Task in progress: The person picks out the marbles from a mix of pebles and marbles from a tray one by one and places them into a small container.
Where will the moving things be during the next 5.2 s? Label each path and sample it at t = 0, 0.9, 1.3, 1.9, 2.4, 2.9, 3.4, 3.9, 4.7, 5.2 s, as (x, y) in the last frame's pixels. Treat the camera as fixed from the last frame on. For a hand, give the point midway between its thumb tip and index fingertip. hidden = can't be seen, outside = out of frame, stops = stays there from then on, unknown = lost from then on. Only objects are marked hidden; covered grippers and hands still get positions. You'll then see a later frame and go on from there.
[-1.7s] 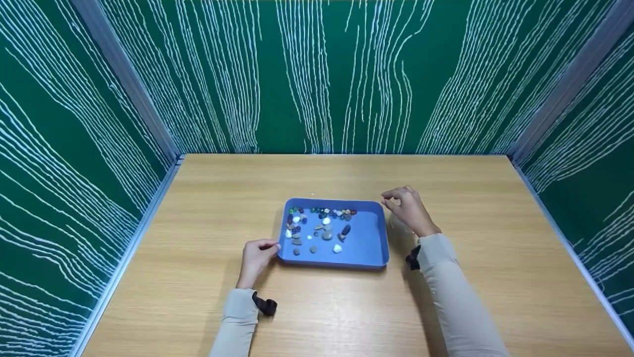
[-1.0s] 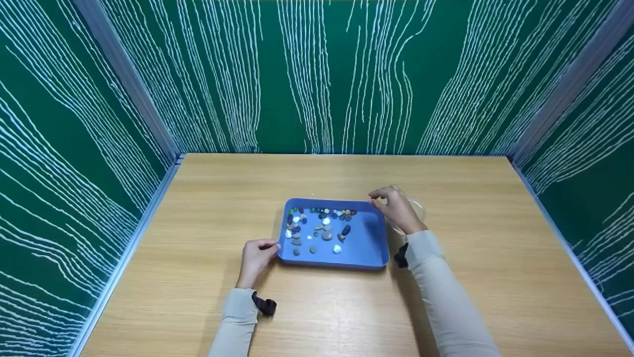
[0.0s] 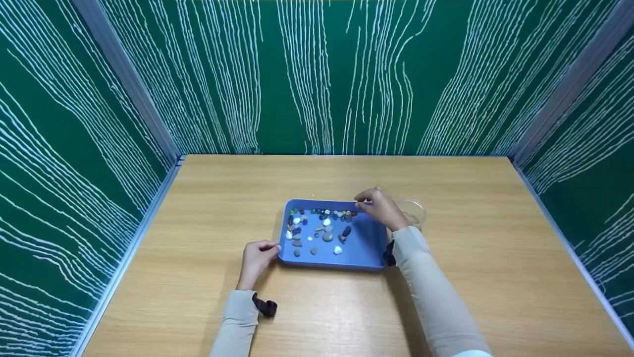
green glass marble: (343, 218) (343, 218) (343, 218) (343, 218) (342, 218) (342, 219) (343, 219) (345, 217) (351, 214) (358, 211)
right hand: (369, 200) (357, 208) (356, 212) (354, 216) (355, 219) (356, 218) (357, 217) (358, 215) (364, 211) (372, 210)

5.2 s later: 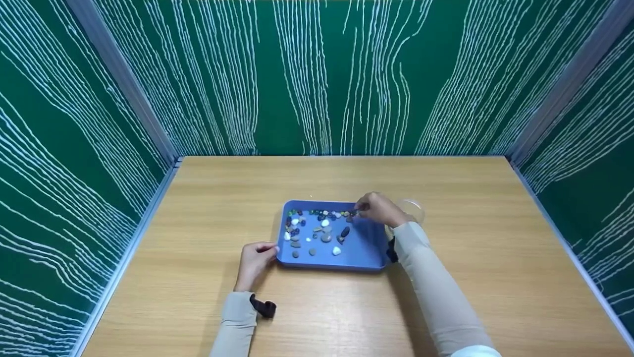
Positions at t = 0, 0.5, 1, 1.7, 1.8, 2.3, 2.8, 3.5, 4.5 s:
green glass marble: (356, 211) (365, 211) (376, 210) (390, 209) (391, 209) (398, 210) (404, 208) hidden hidden
right hand: (370, 210) (378, 210) (388, 209) (402, 208) (404, 207) (411, 207) (416, 207) stops

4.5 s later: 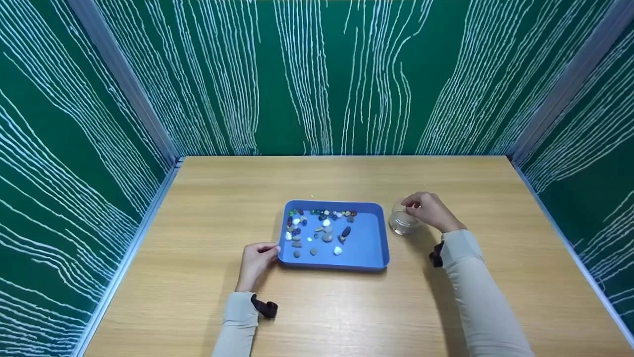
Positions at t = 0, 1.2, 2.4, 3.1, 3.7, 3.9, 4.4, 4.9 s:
right hand: (418, 206) (411, 203) (379, 200) (363, 200) (355, 205) (353, 207) (348, 211) (347, 215)

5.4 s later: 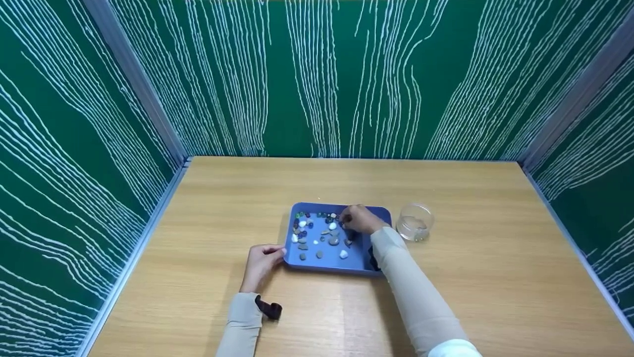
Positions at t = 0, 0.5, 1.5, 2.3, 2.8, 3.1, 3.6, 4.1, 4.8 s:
blue-purple glass marble: (342, 221) (342, 221) (349, 220) (357, 216) (367, 213) (374, 212) (383, 212) (392, 212) (408, 211)
right hand: (353, 222) (355, 224) (361, 221) (371, 216) (380, 214) (387, 213) (396, 212) (405, 210) (421, 211)

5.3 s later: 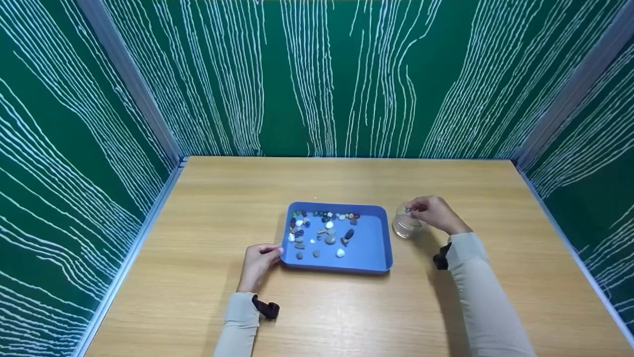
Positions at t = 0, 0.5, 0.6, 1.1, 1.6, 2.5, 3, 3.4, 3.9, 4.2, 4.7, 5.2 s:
right hand: (421, 210) (422, 210) (423, 210) (423, 208) (423, 208) (406, 203) (393, 202) (377, 201) (365, 203) (359, 205) (353, 209) (348, 211)

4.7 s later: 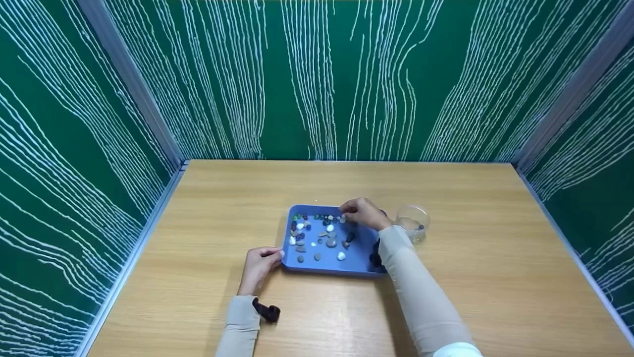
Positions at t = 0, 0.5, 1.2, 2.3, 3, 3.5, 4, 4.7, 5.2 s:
dark glass marble: (335, 219) (335, 219) (335, 219) (335, 222) (338, 222) (341, 221) (344, 220) (354, 215) (366, 212)
right hand: (353, 212) (348, 214) (348, 219) (348, 225) (351, 226) (354, 222) (357, 220) (367, 217) (378, 212)

